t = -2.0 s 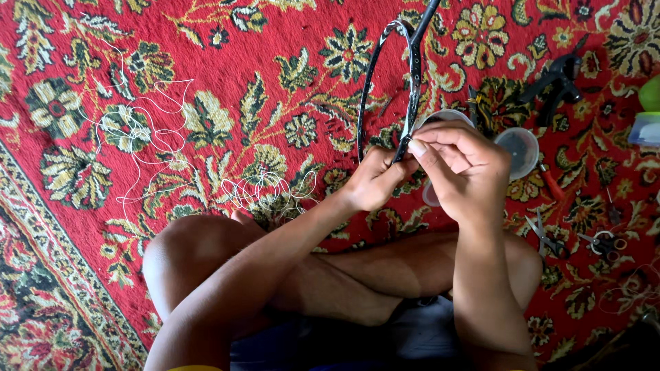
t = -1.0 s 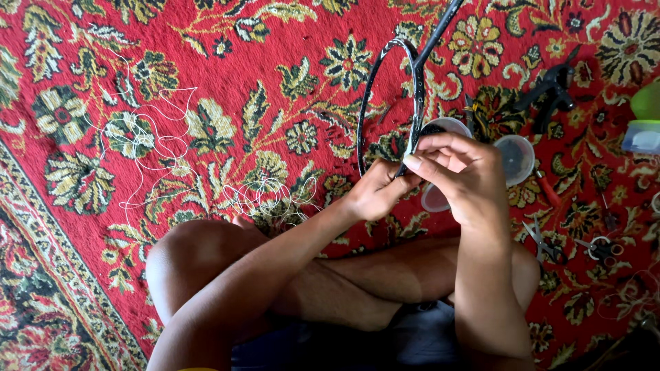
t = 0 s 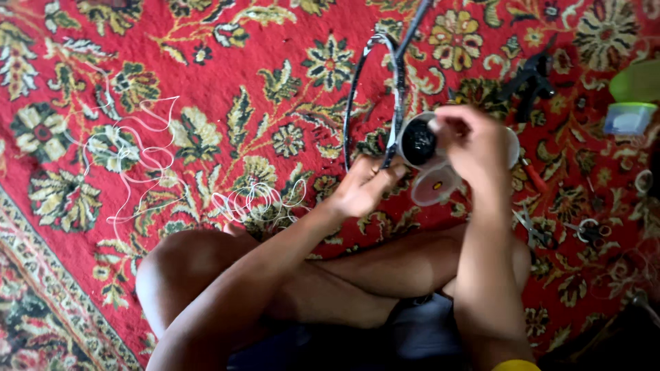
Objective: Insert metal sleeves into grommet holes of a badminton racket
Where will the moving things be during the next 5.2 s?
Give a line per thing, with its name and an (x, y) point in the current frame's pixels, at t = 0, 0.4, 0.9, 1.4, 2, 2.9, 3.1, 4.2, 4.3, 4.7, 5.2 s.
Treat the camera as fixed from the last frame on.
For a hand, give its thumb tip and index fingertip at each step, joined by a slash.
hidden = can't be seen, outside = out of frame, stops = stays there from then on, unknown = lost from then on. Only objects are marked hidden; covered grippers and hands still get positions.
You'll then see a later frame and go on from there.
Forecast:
black and white badminton racket: (398, 76) (390, 67) (393, 67) (396, 71) (398, 76) (382, 51) (384, 51) (394, 57) stops
tiny black sleeve: hidden hidden hidden hidden hidden hidden hidden (405, 140) (400, 138) (389, 133) hidden
left hand: (403, 170)/(384, 193) (398, 160)/(379, 187) (401, 162)/(383, 189) (398, 167)/(380, 189) (405, 169)/(383, 193) (391, 141)/(384, 173) (392, 138)/(385, 169) (397, 147)/(379, 180) (398, 148)/(379, 180) (393, 153)/(378, 179) (394, 158)/(378, 182)
right hand: (439, 130)/(438, 117) (408, 144)/(403, 144) (416, 146)/(414, 135) (397, 159)/(400, 153) (388, 160)/(396, 154) (410, 147)/(407, 146) (415, 144)/(411, 148) (413, 141)/(408, 138) (406, 136)/(405, 138) (394, 135)/(397, 134) (389, 137)/(395, 138)

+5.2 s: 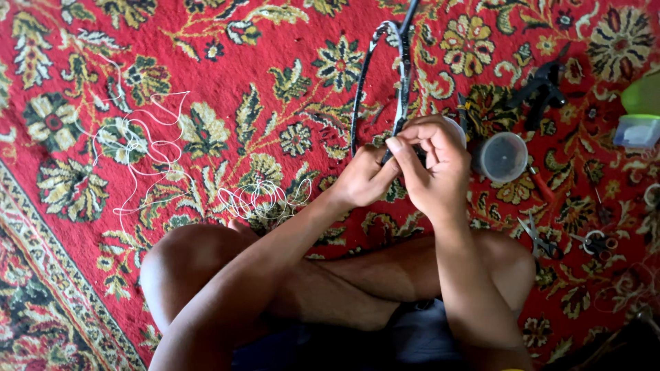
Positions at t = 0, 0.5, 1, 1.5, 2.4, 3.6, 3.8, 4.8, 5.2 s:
black and white badminton racket: (405, 60) (402, 61) (400, 64) (390, 53) (395, 52) (406, 59) stops
left hand: (402, 161)/(384, 184) (401, 159)/(386, 184) (405, 160)/(384, 187) (399, 148)/(383, 180) (399, 147)/(383, 178) (402, 159)/(382, 182) stops
right hand: (397, 139)/(403, 140) (397, 145)/(404, 133) (394, 144)/(403, 136) (418, 146)/(421, 138) (459, 133)/(462, 127) (404, 150)/(419, 113) (403, 150)/(416, 117) (404, 143)/(418, 123) (404, 141)/(417, 125)

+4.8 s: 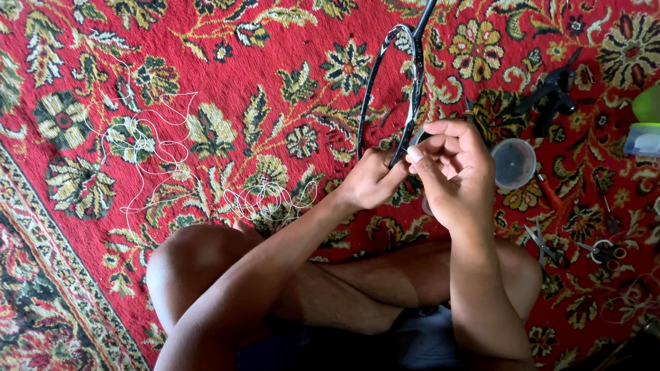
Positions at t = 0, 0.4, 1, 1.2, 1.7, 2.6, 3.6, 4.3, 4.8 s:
black and white badminton racket: (419, 64) (420, 65) (406, 59) (405, 60) (409, 65) (412, 63) (413, 62) (400, 57) (400, 54)
left hand: (411, 163)/(389, 186) (411, 164)/(390, 187) (411, 149)/(394, 181) (411, 148)/(390, 182) (406, 156)/(387, 183) (410, 154)/(389, 184) (405, 154)/(386, 182) (403, 148)/(393, 177) (403, 143)/(392, 175)
right hand: (413, 148)/(427, 128) (413, 146)/(426, 130) (432, 143)/(431, 132) (417, 149)/(419, 134) (405, 153)/(423, 132) (400, 149)/(418, 139) (401, 153)/(405, 140) (421, 158)/(425, 146) (439, 148)/(440, 144)

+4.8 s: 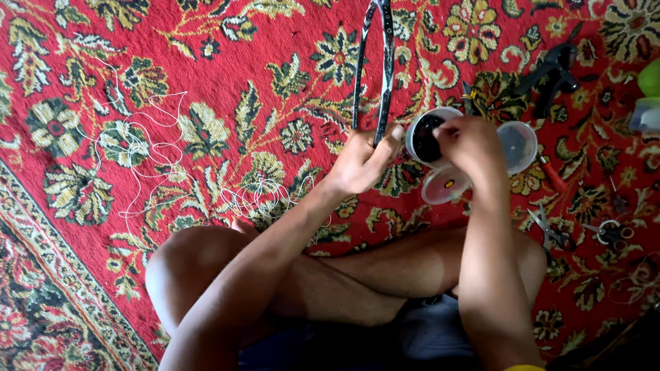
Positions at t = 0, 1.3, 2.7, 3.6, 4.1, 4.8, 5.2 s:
black and white badminton racket: (389, 39) (409, 51) (394, 94) (403, 49) (414, 40) (407, 70) (408, 60)
left hand: (398, 132)/(387, 165) (403, 148)/(388, 168) (394, 158)/(384, 170) (399, 153)/(386, 172) (403, 147)/(391, 175) (410, 160)/(397, 181) (408, 174)/(398, 192)
right hand: (436, 135)/(438, 131) (395, 149)/(402, 141) (383, 158)/(400, 151) (393, 149)/(398, 140) (392, 137)/(402, 132) (426, 144)/(427, 132) (411, 155)/(415, 145)

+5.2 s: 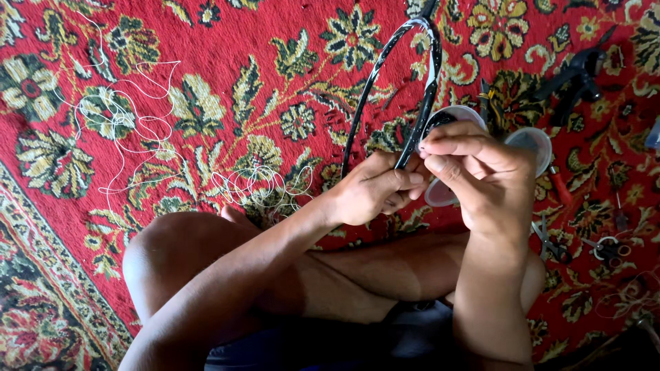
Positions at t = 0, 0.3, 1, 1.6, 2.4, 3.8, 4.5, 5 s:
black and white badminton racket: (435, 49) (441, 50) (446, 39) (465, 56) (459, 49) (436, 64) (457, 77) (449, 80)
left hand: (420, 178)/(406, 196) (421, 179)/(416, 201) (421, 177)/(407, 187) (415, 181)/(406, 197) (403, 164)/(394, 182) (374, 125)/(357, 122) (393, 129)/(364, 127) (388, 129)/(381, 109)
right hand: (426, 158)/(431, 148) (420, 162)/(426, 152) (419, 168)/(429, 154) (419, 172)/(422, 136) (412, 155)/(422, 117) (447, 142)/(443, 137) (470, 125)/(466, 128) (474, 136)/(468, 124)

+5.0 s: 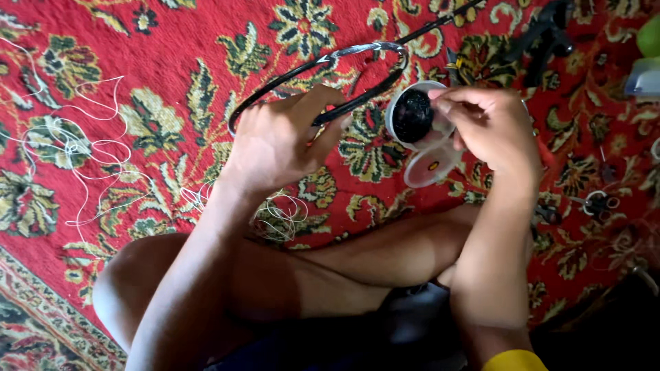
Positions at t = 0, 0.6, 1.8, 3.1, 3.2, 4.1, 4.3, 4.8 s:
black and white badminton racket: (401, 58) (403, 57) (400, 58) (403, 53) (405, 53) (403, 46) stops
left hand: (345, 120)/(337, 99) (350, 122)/(352, 95) (344, 134)/(347, 109) (344, 123)/(346, 133) (347, 122)/(343, 128) (341, 114)/(341, 93) (354, 113)/(348, 86) (363, 120)/(361, 93)
right hand: (443, 111)/(435, 100) (401, 113)/(395, 103) (359, 124)/(377, 80) (366, 130)/(361, 107) (402, 110)/(400, 81) (429, 116)/(425, 109) (439, 110)/(442, 110) (379, 120)/(377, 119)

